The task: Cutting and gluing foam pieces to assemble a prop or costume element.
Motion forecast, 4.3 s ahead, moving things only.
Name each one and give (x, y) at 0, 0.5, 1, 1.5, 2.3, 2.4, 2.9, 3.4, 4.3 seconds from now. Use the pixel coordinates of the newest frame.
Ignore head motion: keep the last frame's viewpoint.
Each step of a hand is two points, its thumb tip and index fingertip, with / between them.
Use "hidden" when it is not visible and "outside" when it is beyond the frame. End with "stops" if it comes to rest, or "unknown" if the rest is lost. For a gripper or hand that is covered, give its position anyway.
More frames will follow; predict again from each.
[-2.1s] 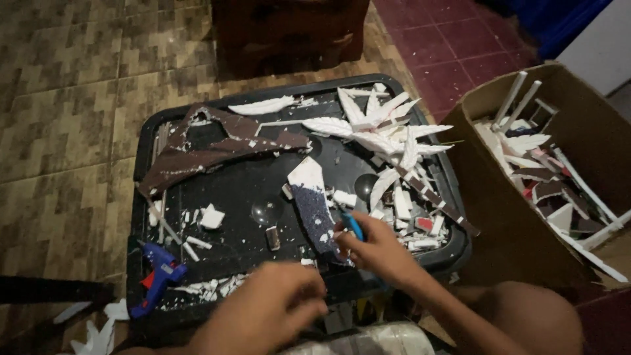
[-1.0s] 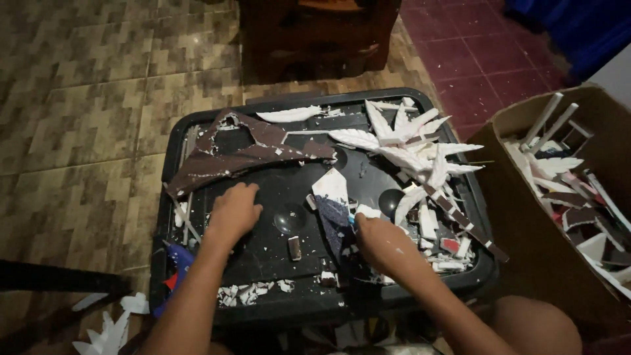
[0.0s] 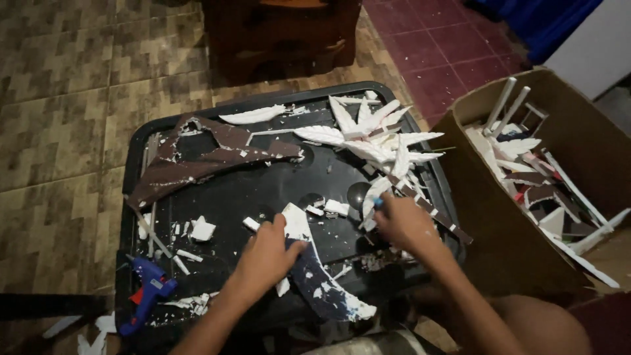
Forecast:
blue utility knife: (380, 203) (441, 202) (603, 207) (589, 190) outside outside (589, 201) (565, 173) (441, 175)
curved navy and white foam piece: (314, 273) (321, 275) (376, 260) stops
white and yellow foam feather cluster: (373, 138) (373, 138) (373, 138) (372, 140) (440, 82) (508, 99) (507, 183) stops
narrow brown foam strip with white marks: (432, 210) (433, 204) (553, 193) (553, 193) (553, 193) (553, 193) hidden hidden hidden
black plastic storage bin with lid: (281, 212) (281, 212) (281, 212) (281, 212) (281, 212) (281, 212) (281, 212) (281, 212) (298, 188)
left hand: (302, 247)/(282, 225) (302, 267)/(292, 243) (361, 224)/(339, 180) (364, 170)/(397, 132) (483, 122)/(479, 121) (562, 140)/(507, 135) (377, 187)/(380, 179) (245, 183)/(239, 145) (167, 145)/(156, 142)
right hand: (382, 216)/(382, 217) (441, 214)/(441, 195) (581, 208)/(609, 194) (567, 186)/(582, 179) outside outside (567, 200)/(573, 201) (543, 179)/(543, 183) (437, 184)/(440, 185)

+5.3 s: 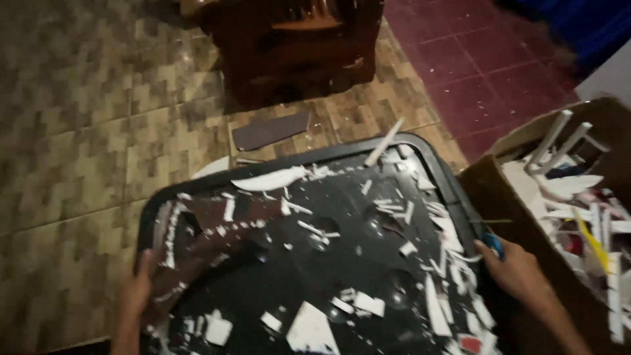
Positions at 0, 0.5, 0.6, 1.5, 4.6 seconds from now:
blue utility knife: (492, 244) (490, 257) (504, 265) (502, 323) (229, 202)
black plastic storage bin with lid: (315, 271) (308, 250) (301, 256) (313, 271) (291, 243)
long brown foam board: (270, 131) (270, 131) (270, 131) (270, 131) (213, 215)
left hand: (145, 255)/(146, 256) (155, 263)/(150, 264) (149, 275)/(144, 275) (168, 281)/(162, 272) (250, 277)/(228, 282)
right hand: (479, 246)/(484, 254) (477, 261)/(481, 261) (502, 263)/(504, 263) (505, 281)/(504, 287) (222, 215)/(216, 216)

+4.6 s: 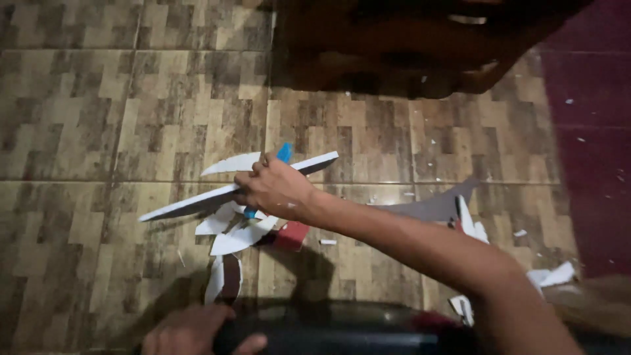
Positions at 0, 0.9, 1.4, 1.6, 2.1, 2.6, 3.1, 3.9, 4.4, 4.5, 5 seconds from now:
blue utility knife: (272, 173) outside outside outside outside outside outside outside outside outside outside
black plastic storage bin with lid: (345, 330) outside outside stops
long brown foam board: (240, 189) outside outside outside outside outside outside outside outside outside outside
left hand: (259, 342)/(228, 323) outside outside outside outside outside outside outside outside outside outside
right hand: (254, 195)/(245, 191) outside outside outside outside outside outside outside outside outside outside

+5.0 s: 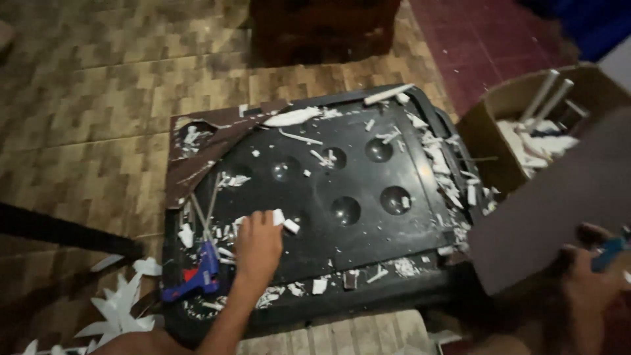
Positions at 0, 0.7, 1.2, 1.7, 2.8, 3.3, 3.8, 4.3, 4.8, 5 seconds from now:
blue utility knife: (608, 253) (601, 261) (558, 232) (511, 223) (369, 225) (345, 175) (340, 165) (338, 160) (340, 163) (341, 165)
long brown foam board: (552, 202) (580, 216) (519, 215) (474, 205) (340, 249) (344, 237) (347, 232) stops
left hand: (279, 227)/(272, 221) (420, 212)/(404, 188) (495, 226)/(509, 200) (471, 219)/(471, 183) (319, 264)/(308, 274) (325, 257)/(327, 236) (332, 248)/(328, 232) (327, 242)/(329, 235) stops
right hand: (573, 251)/(590, 230) (584, 254)/(595, 232) (542, 246)/(539, 222) (499, 236)/(492, 215) (365, 234)/(365, 238) (342, 183)/(350, 189) (338, 173)/(347, 176) (340, 181)/(345, 180) (341, 178)/(346, 177) (346, 188)/(350, 186)

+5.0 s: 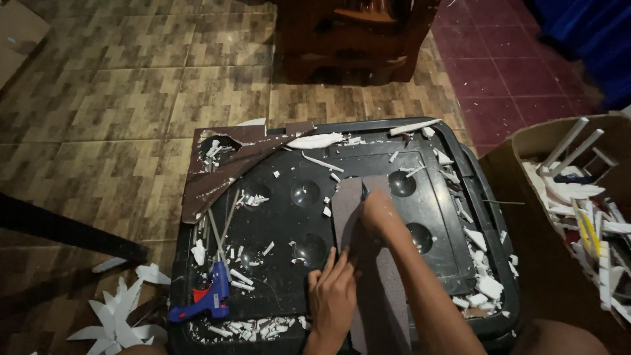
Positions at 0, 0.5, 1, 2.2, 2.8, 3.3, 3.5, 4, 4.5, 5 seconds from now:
blue utility knife: (365, 193) (364, 208) (368, 239) outside outside (433, 343) (433, 336) (505, 337) (428, 329) (398, 343)
long brown foam board: (371, 264) (373, 268) (370, 269) (377, 262) (376, 265) (374, 272) (374, 271) (466, 260) (395, 270) (334, 282)
brown foam strip with angled ends: hidden hidden hidden hidden hidden hidden hidden (295, 209) (268, 199) (270, 248)
left hand: (352, 276)/(355, 267) (345, 282)/(354, 262) (351, 274)/(354, 257) (359, 267)/(361, 251) (365, 283)/(343, 254) (351, 289)/(349, 290) (345, 286)/(344, 279) (285, 221)/(283, 225) (257, 228)/(266, 230) (263, 262)/(248, 248)
right hand: (368, 217)/(372, 216) (366, 230)/(371, 231) (364, 262)/(375, 252) outside outside (414, 344)/(416, 338) (417, 343)/(415, 329) (481, 342)/(487, 335) (412, 341)/(425, 323) (384, 354)/(386, 338)

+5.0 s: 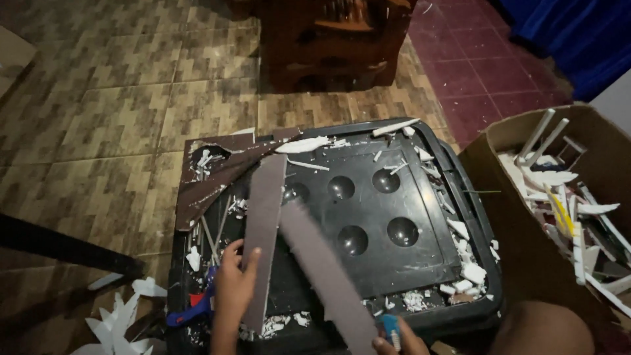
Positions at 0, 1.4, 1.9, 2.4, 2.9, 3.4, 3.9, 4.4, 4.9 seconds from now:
blue utility knife: (391, 330) (399, 324) (389, 251) (402, 267) (398, 283) (384, 271) (378, 248) (377, 227) (366, 202)
long brown foam board: (327, 276) (356, 254) (355, 269) (356, 266) (359, 275) (350, 281) (350, 269) (346, 229) (346, 228)
brown foam strip with angled ends: (262, 242) (285, 241) stops
left hand: (256, 255)/(242, 244) (353, 284)/(346, 266) (361, 242)/(333, 224) (362, 272)/(352, 240) (374, 295)/(344, 249) (349, 272)/(339, 260) (349, 240)/(330, 216) (345, 206)/(343, 193) (346, 207)/(344, 191)
right hand: (379, 342)/(380, 327) (380, 334)/(383, 321) (386, 268)/(392, 261) (399, 274)/(399, 263) (393, 288)/(391, 289) (384, 280)/(373, 282) (378, 264)/(378, 237) (376, 246)/(375, 221) (370, 217)/(367, 197)

